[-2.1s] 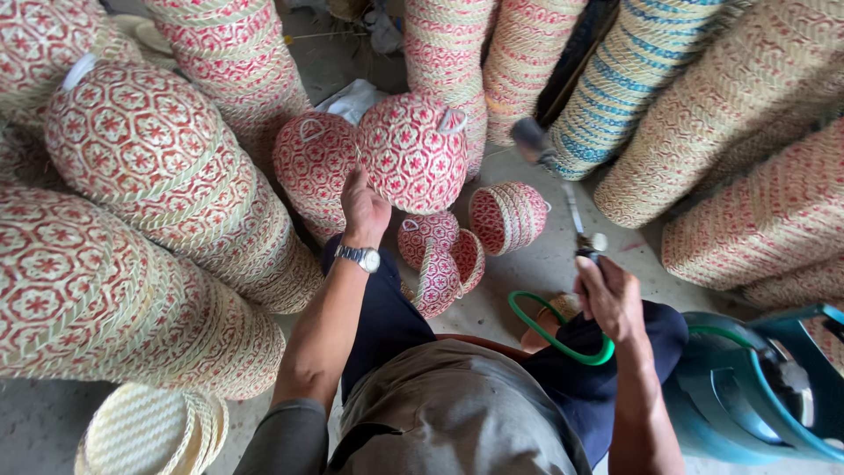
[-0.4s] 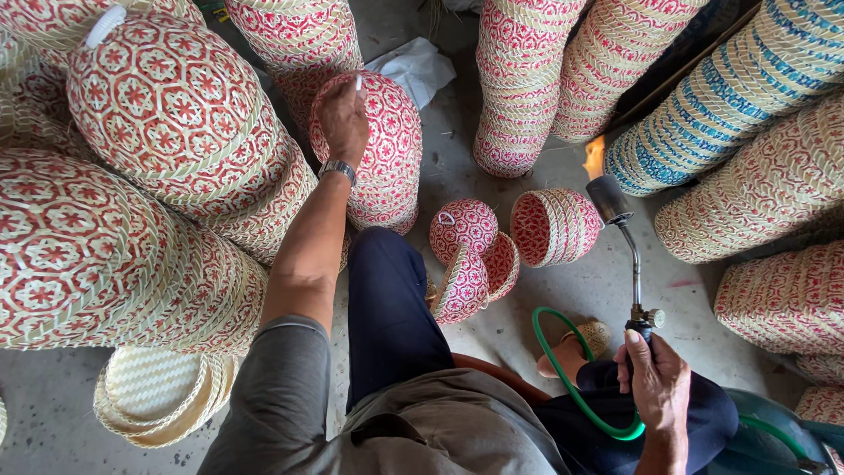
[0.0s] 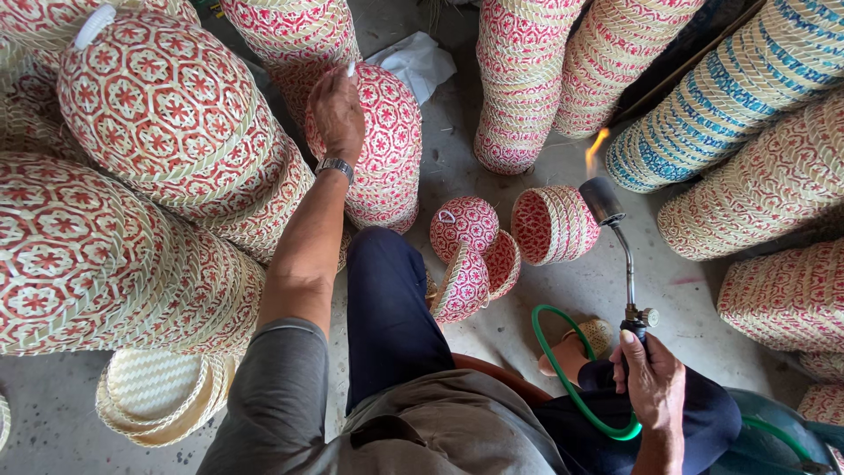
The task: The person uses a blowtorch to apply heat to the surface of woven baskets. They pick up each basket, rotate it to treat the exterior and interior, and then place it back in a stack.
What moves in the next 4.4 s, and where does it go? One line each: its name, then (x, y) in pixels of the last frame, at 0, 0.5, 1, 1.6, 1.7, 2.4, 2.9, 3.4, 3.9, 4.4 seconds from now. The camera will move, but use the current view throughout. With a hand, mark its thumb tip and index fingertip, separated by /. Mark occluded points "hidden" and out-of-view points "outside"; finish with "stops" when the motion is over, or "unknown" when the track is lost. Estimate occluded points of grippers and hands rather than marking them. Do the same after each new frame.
gas blowtorch with green hose: (630, 281) (643, 281) (661, 298) (604, 306) (611, 307) (621, 326) (607, 321) (631, 318) (625, 316) (614, 319)
red patterned woven dome basket: (364, 119) (363, 124) (347, 129) stops
red patterned woven dome basket: (462, 284) (462, 284) (462, 265) (473, 201) (471, 194) (464, 170) (462, 138) (466, 152) (473, 167) (478, 167)
left hand: (352, 76)/(349, 64) (396, 137)/(377, 109) (458, 265)/(452, 257) (439, 161)/(424, 182) (430, 149)/(412, 172) (378, 134)/(403, 123) (374, 143)/(411, 127) (380, 128)/(402, 118) (403, 148)/(403, 171) (410, 158)/(423, 156)
right hand: (626, 330)/(615, 354) (636, 325)/(624, 332) (642, 339)/(630, 342) (615, 360)/(610, 385) (623, 363)/(618, 391) (635, 390)/(630, 416) (619, 383)/(620, 409) (642, 379)/(638, 405) (641, 376)/(639, 401) (628, 377)/(632, 398)

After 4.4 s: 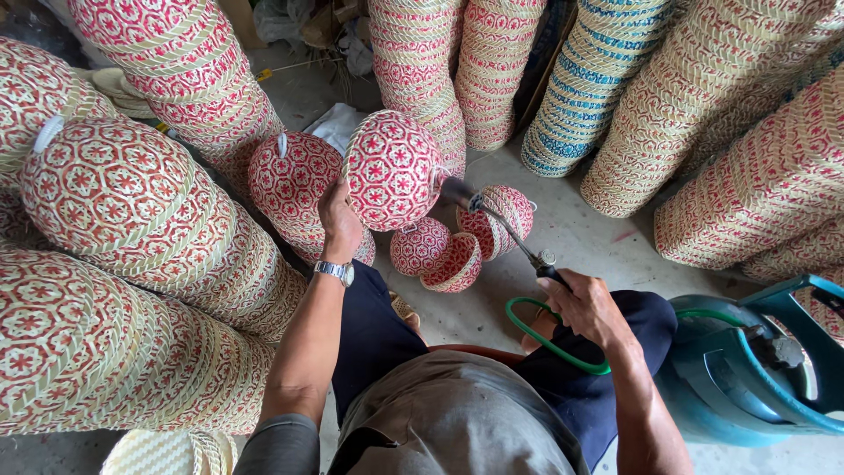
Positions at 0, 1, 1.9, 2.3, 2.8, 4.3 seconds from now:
gas blowtorch with green hose: (518, 243) (506, 250) (511, 242) (531, 231) (532, 219) (505, 194)
red patterned woven dome basket: (392, 170) (368, 159) (360, 162) (372, 165) (398, 178) (421, 181)
left hand: (340, 180)/(351, 176) (319, 192)/(332, 179) (310, 202)/(324, 188) (306, 174)/(317, 163) (372, 185)/(376, 181) (424, 248)/(431, 240)
right hand: (541, 281)/(553, 299) (533, 285)/(546, 307) (533, 278)/(546, 301) (556, 266)/(565, 291) (558, 252)/(571, 276) (520, 233)/(532, 237)

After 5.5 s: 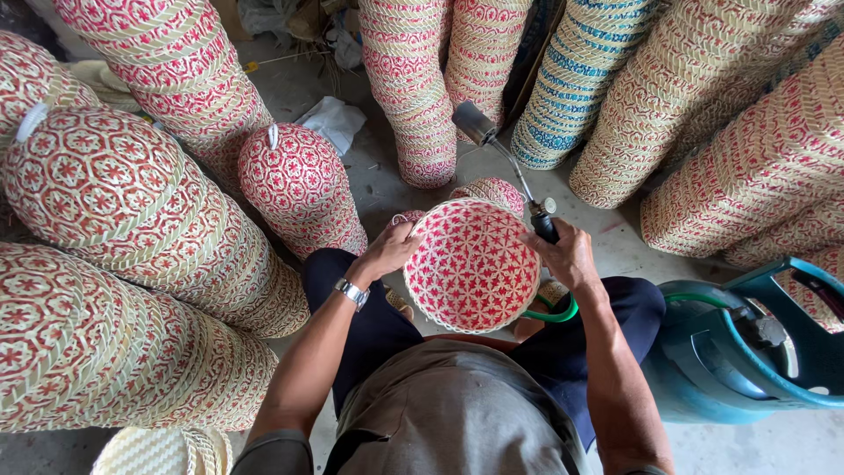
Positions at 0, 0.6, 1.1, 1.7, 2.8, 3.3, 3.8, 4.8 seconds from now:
gas blowtorch with green hose: (525, 186) (461, 244) (477, 238) (494, 231) (448, 245) (515, 228) (515, 239) (535, 202)
red patterned woven dome basket: (471, 265) (424, 190) (378, 159) (369, 168) (423, 192) (386, 177) (388, 179) (449, 237)
left hand: (422, 238)/(412, 244) (389, 228)/(382, 212) (359, 215)/(335, 197) (349, 217)/(333, 208) (386, 227)/(379, 214) (335, 200)/(341, 199) (344, 205)/(351, 205) (393, 244)/(403, 241)
right hand: (523, 236)/(538, 238) (491, 287)/(497, 281) (503, 317)/(497, 277) (511, 276)/(524, 284) (473, 280)/(484, 275) (536, 268)/(542, 295) (539, 275)/(550, 303) (522, 250)/(542, 261)

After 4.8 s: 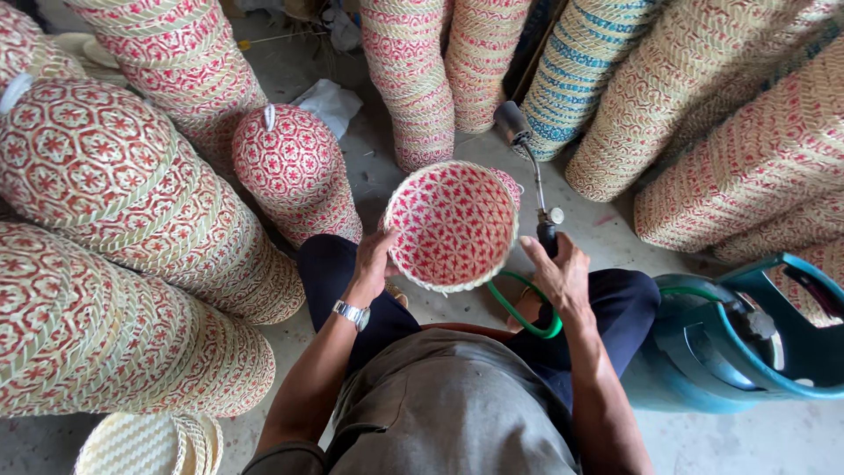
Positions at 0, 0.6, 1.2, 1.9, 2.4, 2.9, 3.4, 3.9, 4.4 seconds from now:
gas blowtorch with green hose: (539, 191) (536, 180) (520, 220) (549, 201) (542, 201) (531, 200) (491, 146) (501, 157) (474, 206)
red patterned woven dome basket: (450, 226) (457, 217) (380, 176) (280, 103) (281, 117) (290, 111) (356, 119) (354, 126) (329, 109)
left hand: (393, 232)/(403, 229) (444, 282)/(437, 260) (328, 185)/(333, 188) (235, 151)/(244, 132) (232, 162)/(238, 149) (238, 155)/(243, 143) (299, 134)/(313, 131) (282, 142)/(290, 132) (282, 144)/(293, 124)
right hand: (525, 239)/(544, 251) (528, 225)/(532, 237) (541, 264)/(551, 282) (556, 252)/(559, 272) (549, 247)/(552, 268) (540, 245)/(544, 265) (517, 199)/(524, 209) (524, 208)/(534, 226) (500, 249)/(508, 256)

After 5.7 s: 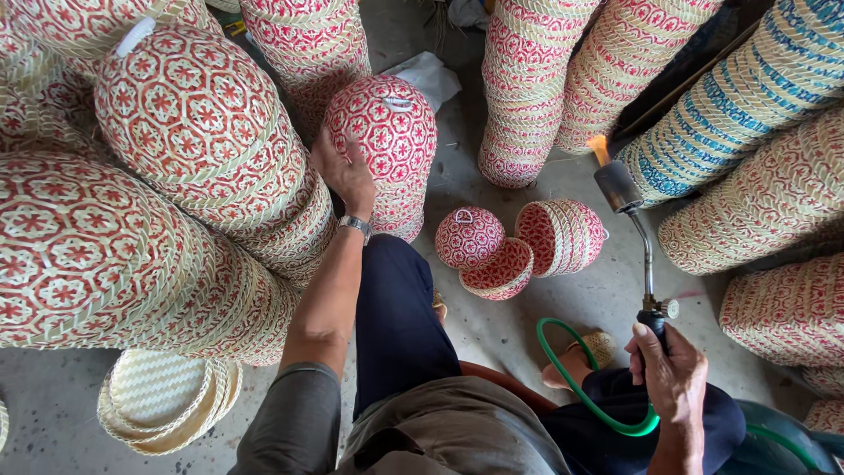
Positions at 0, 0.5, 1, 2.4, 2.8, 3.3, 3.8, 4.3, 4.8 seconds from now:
gas blowtorch with green hose: (649, 274) (658, 278) (659, 272) (649, 267) (674, 268) (656, 254) (642, 248) (648, 253) (632, 289)
red patterned woven dome basket: (380, 128) (381, 125) (375, 121) (375, 129) (375, 128) (361, 135) stops
red patterned woven dome basket: (497, 269) (497, 269) (497, 269) (497, 269) (497, 269) (481, 268) (464, 304) (477, 308) (476, 173)
left hand: (353, 139)/(324, 128) (405, 97)/(400, 94) (380, 79)/(369, 74) (376, 106)/(376, 85) (408, 133)/(393, 93) (502, 299)/(501, 268) (483, 310)/(476, 301) (472, 290)/(478, 280) (432, 144)/(425, 175)
right hand: (639, 325)/(630, 346) (647, 329)/(637, 345) (647, 322)/(639, 336) (637, 315)/(630, 331) (659, 308)/(650, 315) (639, 293)/(634, 295) (630, 289)/(626, 299) (641, 293)/(630, 308) (656, 339)/(642, 362)

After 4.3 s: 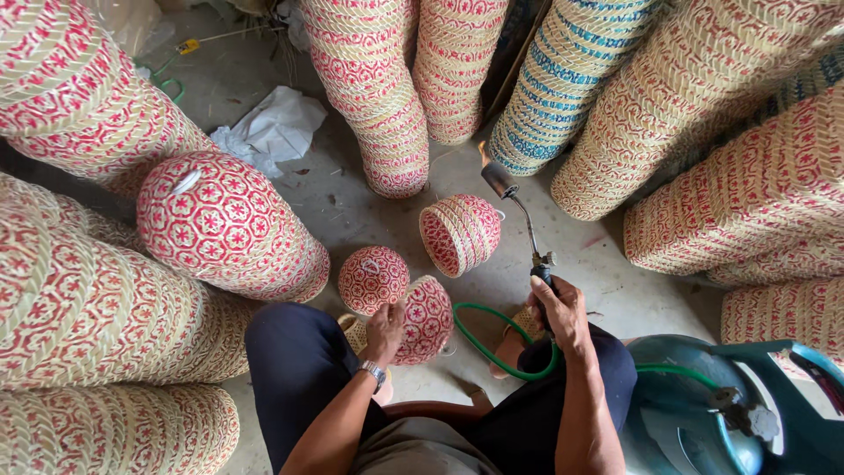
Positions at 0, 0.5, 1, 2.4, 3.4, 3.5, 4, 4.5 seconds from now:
gas blowtorch with green hose: (531, 237) (509, 292) (525, 308) (521, 319) (522, 314) (499, 322) (526, 322) (560, 318)
red patterned woven dome basket: (419, 321) (353, 209) (335, 205) (304, 207) (327, 218) (332, 213) (306, 206) (303, 190)
left hand: (397, 314)/(401, 301) (278, 199)/(287, 230) (231, 211)/(259, 197) (184, 209)/(225, 200) (245, 218)/(258, 247) (261, 221)/(273, 246) (231, 254)/(246, 227) (238, 249)/(257, 226)
right hand: (535, 279)/(532, 295) (542, 338)/(540, 361) (552, 365)/(546, 383) (550, 372)/(545, 394) (546, 366)/(551, 389) (534, 378)/(541, 400) (557, 382)/(555, 405) (571, 385)/(559, 406)

